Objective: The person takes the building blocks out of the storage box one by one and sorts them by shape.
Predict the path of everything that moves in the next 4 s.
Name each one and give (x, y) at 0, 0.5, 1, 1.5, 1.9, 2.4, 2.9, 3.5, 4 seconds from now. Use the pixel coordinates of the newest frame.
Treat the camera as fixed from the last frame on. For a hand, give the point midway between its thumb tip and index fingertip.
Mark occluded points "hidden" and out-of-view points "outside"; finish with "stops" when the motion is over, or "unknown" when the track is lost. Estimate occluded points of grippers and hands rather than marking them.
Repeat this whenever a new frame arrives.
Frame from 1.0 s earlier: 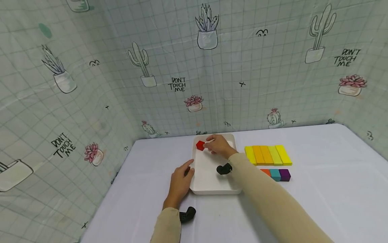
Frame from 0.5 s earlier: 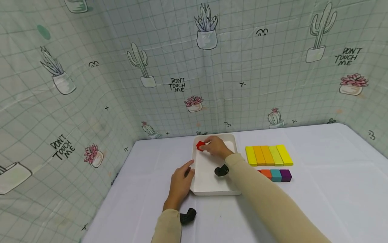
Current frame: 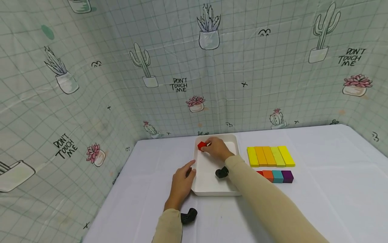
red cube block: (202, 146) (206, 142) (213, 139) (220, 143) (230, 147) (253, 152) (275, 156) (299, 168) (300, 174)
right hand: (205, 146) (209, 141) (216, 137) (223, 140) (233, 144) (255, 148) (277, 152) (299, 162) (303, 169)

